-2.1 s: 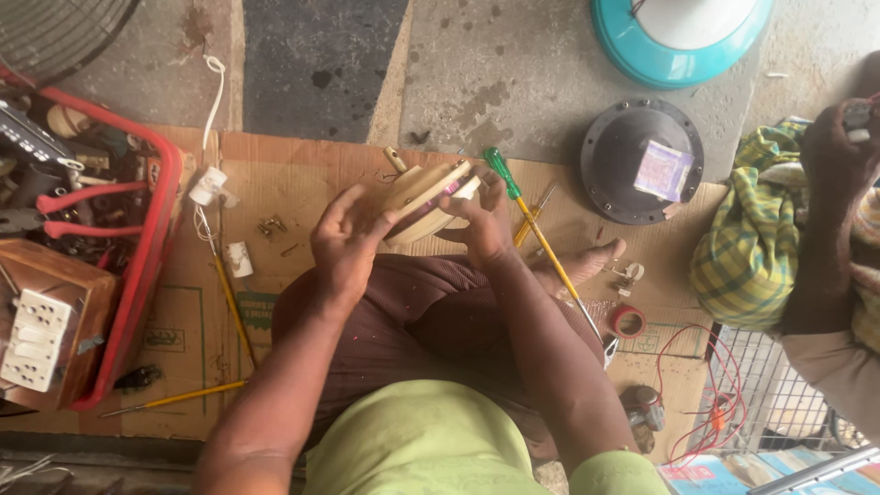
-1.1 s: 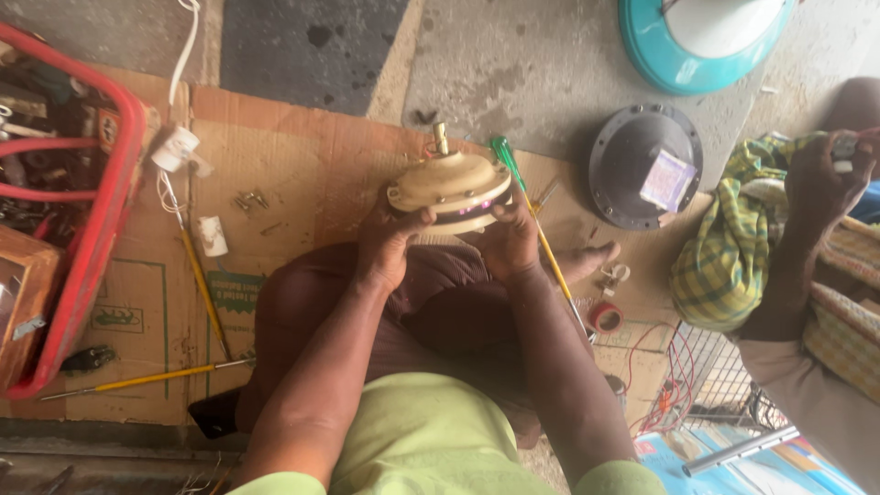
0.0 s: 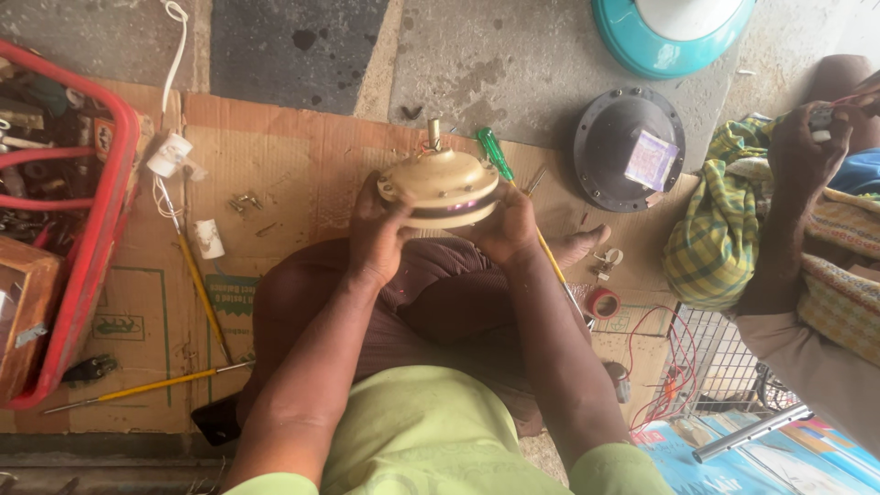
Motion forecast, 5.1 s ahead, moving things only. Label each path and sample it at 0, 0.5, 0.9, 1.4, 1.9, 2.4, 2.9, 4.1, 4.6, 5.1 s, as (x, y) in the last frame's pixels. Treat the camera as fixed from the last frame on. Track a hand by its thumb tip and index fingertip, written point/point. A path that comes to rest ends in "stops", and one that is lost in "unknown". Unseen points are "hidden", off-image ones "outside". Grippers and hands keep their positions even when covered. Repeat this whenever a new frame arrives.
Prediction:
cream ceiling fan motor: (439, 188) (427, 186) (432, 193) (422, 189) stops
left hand: (399, 195)/(400, 173) (385, 202)/(378, 177) (379, 184)/(386, 179) (376, 188)/(379, 177) (398, 198)/(374, 183) (412, 202)/(365, 170) (424, 215)/(416, 154) (415, 216)/(407, 164) (439, 226)/(406, 162) (443, 221)/(407, 162)
right hand: (498, 180)/(464, 168) (474, 184)/(456, 174) (478, 195)/(471, 191) (472, 189)/(474, 181) (468, 195)/(474, 182) (452, 214)/(456, 197) (454, 201)/(456, 196) (434, 209)/(435, 205) (491, 209)/(501, 213) (445, 196)/(444, 200)

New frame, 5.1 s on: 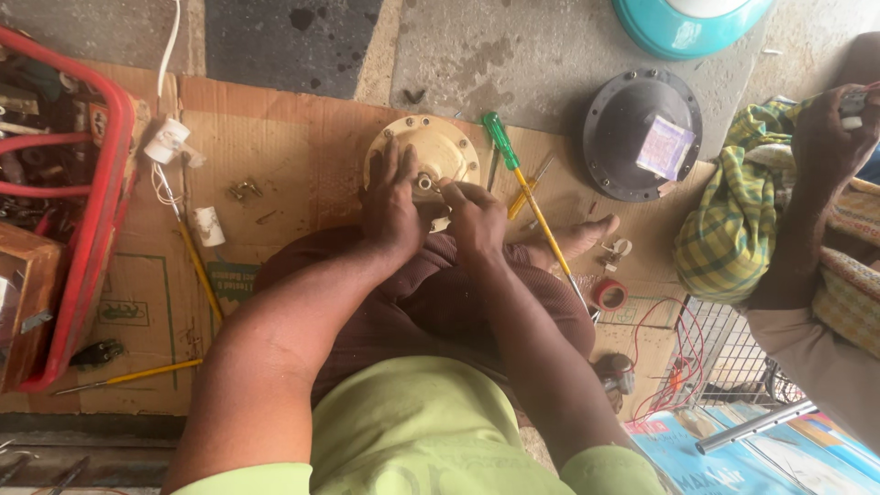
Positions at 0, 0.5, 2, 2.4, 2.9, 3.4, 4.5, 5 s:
left hand: (446, 208)/(409, 147) (412, 194)/(411, 145) (428, 211)/(409, 155) (433, 206)/(411, 148) (430, 205)/(414, 148) (442, 185)/(415, 149) (426, 195)/(416, 149) (434, 198)/(418, 152)
right hand: (448, 183)/(448, 186) (450, 186)/(439, 191) (438, 221)/(429, 226) (435, 219)/(432, 214) (445, 217)/(445, 213) (468, 189)/(473, 185) (443, 198)/(439, 186) (456, 171)/(459, 171)

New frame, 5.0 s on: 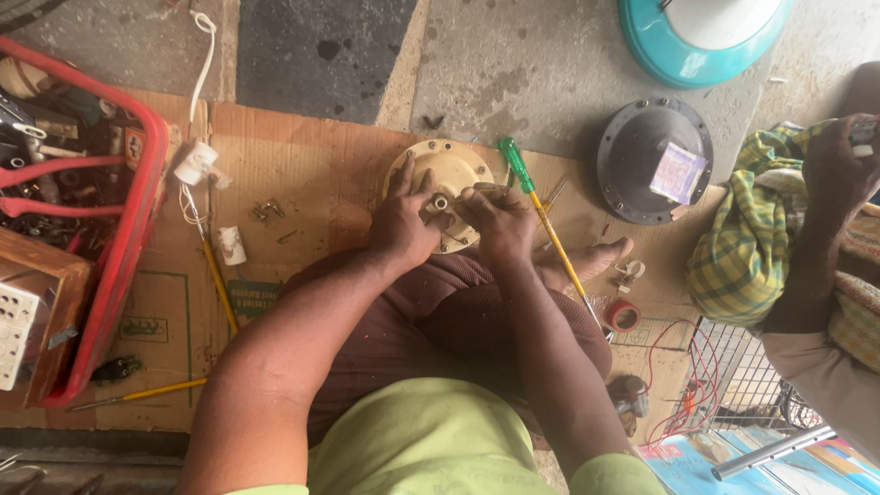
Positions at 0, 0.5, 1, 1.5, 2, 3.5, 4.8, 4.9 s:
left hand: (448, 220)/(433, 175) (450, 220)/(428, 175) (451, 218)/(431, 172) (484, 191)/(487, 189) (484, 190)/(481, 185) (449, 216)/(432, 187) (451, 208)/(424, 172) (449, 202)/(426, 173)
right hand: (471, 194)/(474, 193) (476, 183)/(474, 173) (494, 165)/(489, 162) (493, 176)/(499, 184) (488, 192)/(484, 176) (469, 178)/(467, 161) (460, 212)/(458, 206) (457, 212)/(458, 202)

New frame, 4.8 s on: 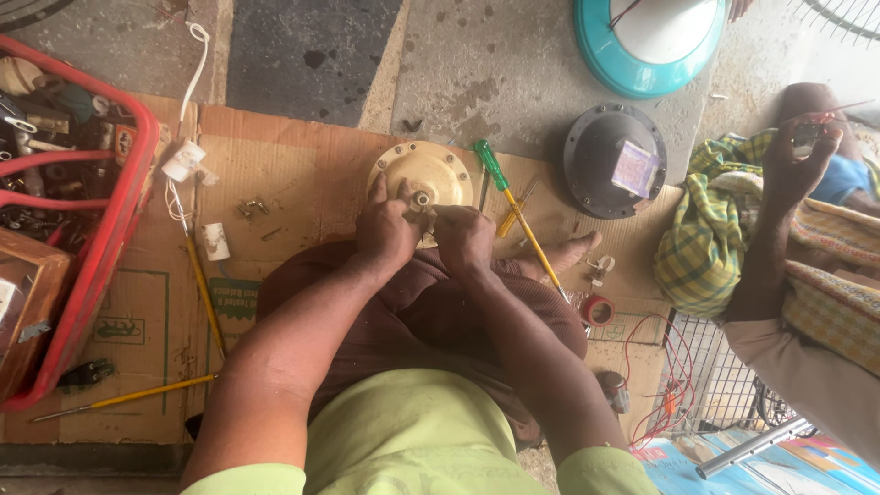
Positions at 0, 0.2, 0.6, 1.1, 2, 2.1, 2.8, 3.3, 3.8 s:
left hand: (430, 212)/(404, 178) (428, 206)/(406, 179) (432, 213)/(406, 179) (433, 215)/(405, 187) (430, 208)/(409, 203) (432, 213)/(408, 206) (421, 230)/(395, 210) (412, 225)/(395, 212) (417, 232)/(386, 210)
right hand: (439, 214)/(437, 209) (436, 214)/(437, 206) (434, 212)/(437, 205) (442, 199)/(448, 195) (434, 195)/(434, 185) (432, 196)/(434, 187) (410, 198)/(418, 196) (418, 208)/(429, 200) (422, 205)/(419, 192)

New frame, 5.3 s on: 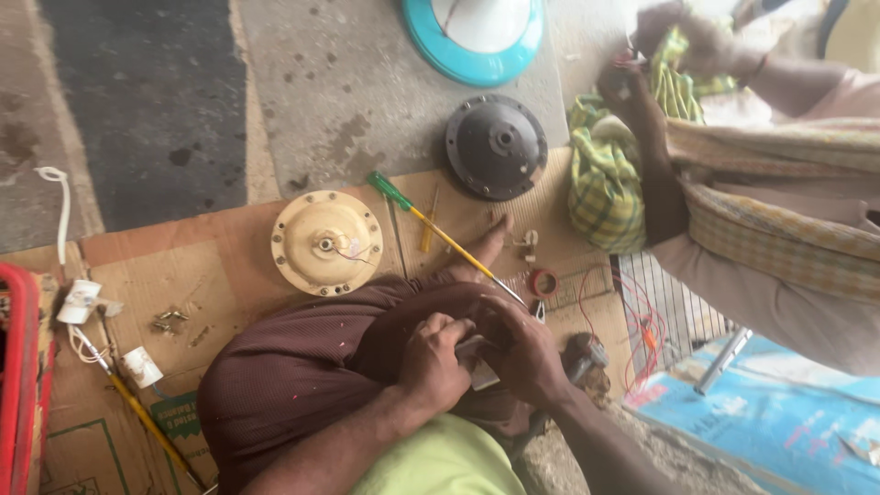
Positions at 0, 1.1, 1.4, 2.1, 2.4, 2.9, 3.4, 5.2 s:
folded purple banknotes: (478, 363) (437, 312) (422, 318) (416, 314) (414, 339) (405, 310) (390, 306) outside
left hand: (475, 353)/(470, 324) (427, 333)/(425, 314) (414, 331)/(421, 321) (387, 312)/(398, 331) (387, 318)/(395, 334) (375, 297)/(387, 312) (371, 312)/(382, 311) (126, 456)/(139, 452)
right hand: (478, 348)/(483, 298) (605, 267)/(595, 257) (446, 298)/(443, 287) (446, 291)/(445, 281) (447, 295)/(438, 285) (465, 284)/(453, 285) (471, 220)/(452, 218) (440, 234)/(434, 228)

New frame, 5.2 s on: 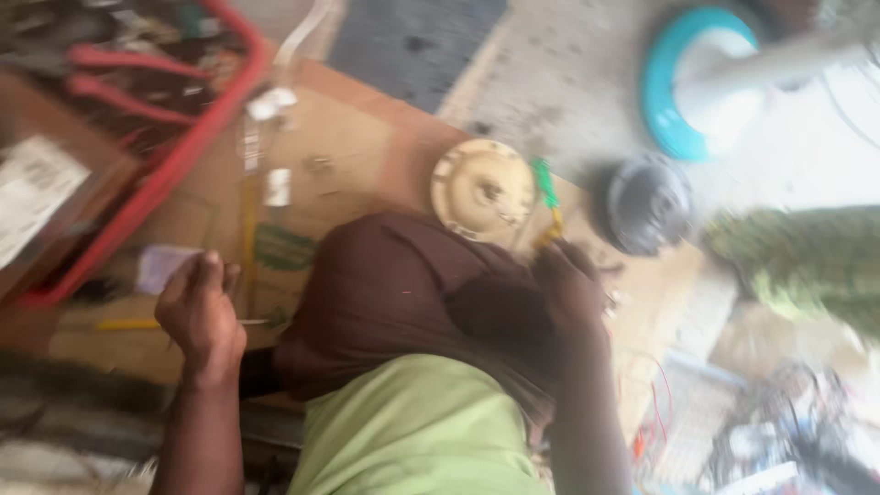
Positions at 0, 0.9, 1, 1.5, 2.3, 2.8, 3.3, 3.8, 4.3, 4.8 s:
folded purple banknotes: (166, 269) (188, 266) stops
left hand: (214, 252)/(221, 257) (471, 211)/(475, 193) (468, 210)/(470, 195) (463, 220)/(464, 204) (461, 225)/(467, 210) (466, 224)/(471, 208) (471, 223)/(474, 209) (467, 212)/(473, 199) (505, 206)/(499, 208) (492, 206)/(498, 202)
right hand: (556, 251)/(552, 242) (481, 218)/(481, 208) (478, 219)/(475, 210) (479, 242)/(466, 234) (474, 229)/(469, 224) (475, 216)/(472, 221) (482, 235)/(476, 239) (486, 214)/(485, 209) (501, 215)/(498, 208) (493, 205)/(502, 211)

